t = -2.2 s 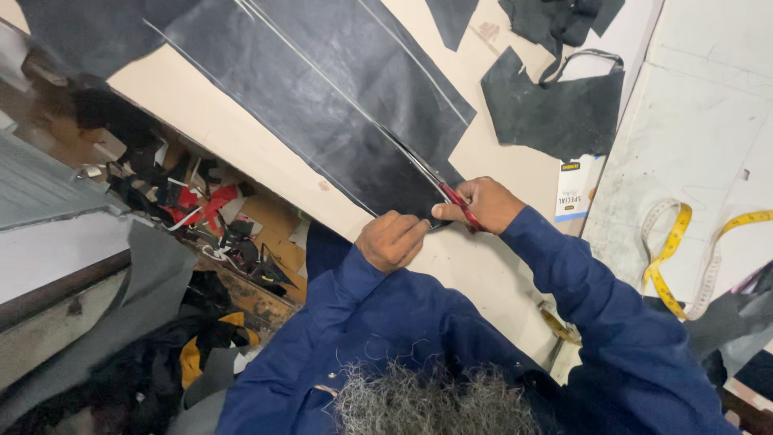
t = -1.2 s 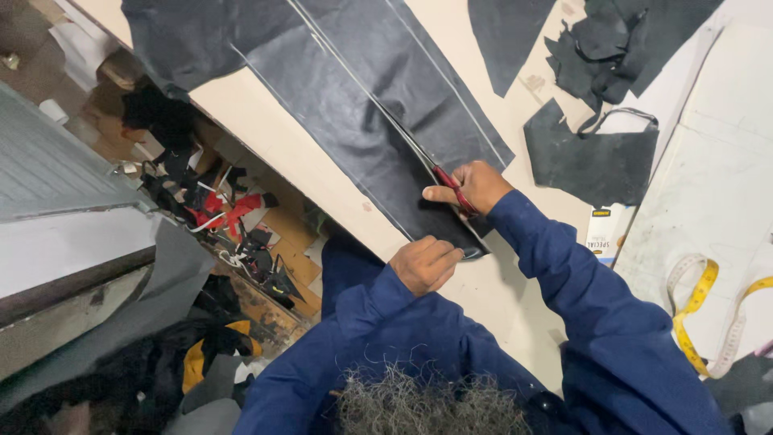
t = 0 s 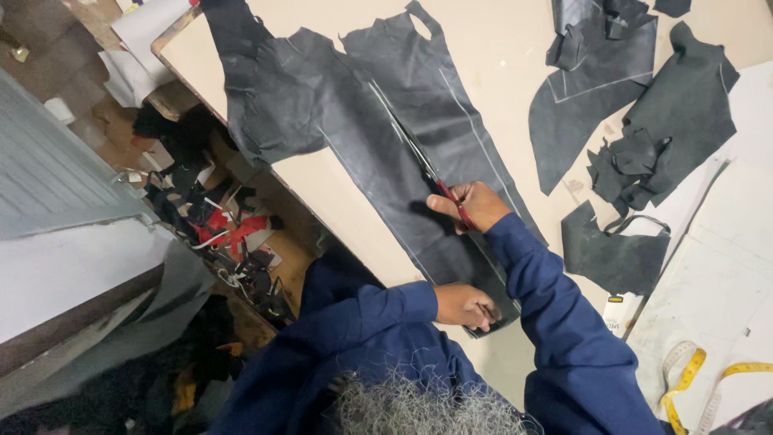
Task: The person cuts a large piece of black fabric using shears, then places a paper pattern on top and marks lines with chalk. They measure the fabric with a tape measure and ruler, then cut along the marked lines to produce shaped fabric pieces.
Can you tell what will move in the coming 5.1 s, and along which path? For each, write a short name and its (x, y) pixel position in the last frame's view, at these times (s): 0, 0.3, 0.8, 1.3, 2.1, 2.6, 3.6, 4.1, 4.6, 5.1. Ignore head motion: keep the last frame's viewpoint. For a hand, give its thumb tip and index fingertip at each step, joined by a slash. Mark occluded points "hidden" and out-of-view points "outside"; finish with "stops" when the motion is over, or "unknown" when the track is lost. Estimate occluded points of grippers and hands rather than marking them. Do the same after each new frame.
red-handled shears: (435, 179) (423, 167) (409, 144) (393, 115) (465, 312) (478, 319) (493, 337) (417, 215) (375, 155) (362, 127)
large black fabric piece with a hole: (393, 139) (394, 144) (397, 151) (401, 147) (418, 136) (418, 136) (418, 136) (418, 136) (418, 136) (406, 103)
left hand: (482, 322)/(493, 316) (484, 330)/(495, 326) (484, 333)/(496, 331) (490, 342)/(493, 338) (335, 181)/(339, 175) (367, 225)/(370, 218) (438, 251)/(437, 246) (374, 261)/(373, 256) (315, 127)/(310, 99) (313, 101)/(313, 92)
right hand: (429, 202)/(455, 217) (418, 193)/(444, 209) (400, 169)/(422, 184) (384, 147)/(413, 156) (478, 337)/(483, 348) (498, 347)/(499, 358) (513, 360)/(500, 372) (429, 217)/(434, 246) (372, 173)/(386, 192) (358, 158)/(381, 170)

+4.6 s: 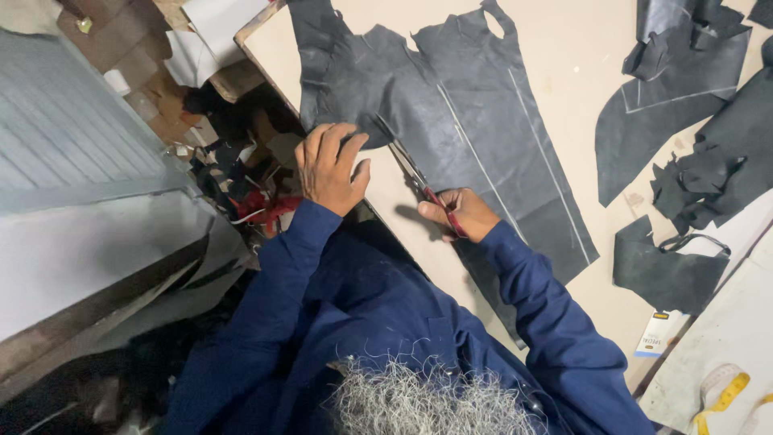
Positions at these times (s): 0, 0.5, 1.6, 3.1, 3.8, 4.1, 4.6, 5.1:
red-handled shears: (423, 186) (411, 157) (364, 172) (414, 162) (502, 333) (522, 354) (465, 367) (506, 329)
large black fabric piece with a hole: (459, 145) (457, 126) (518, 171) (549, 174) (546, 126) (528, 132) (549, 181) (555, 182)
long black fabric strip: hidden hidden hidden (498, 251) (498, 251) (464, 248) (465, 292) (465, 292)
ragged black fabric offcut: hidden hidden (362, 49) (381, 81) stops
left hand: (365, 162)/(363, 137) (364, 135)/(365, 128) (340, 95)/(361, 101) (466, 62)/(476, 59) (505, 131)/(513, 123) (453, 265)/(463, 268) (519, 288)/(528, 290) (538, 298)/(550, 301)
right hand: (419, 206)/(432, 222) (406, 189)/(428, 200) (342, 193)/(328, 212) (407, 177)/(371, 186) (483, 340)/(467, 348) (498, 367)/(486, 373) (454, 381)/(433, 393) (495, 330)/(471, 332)

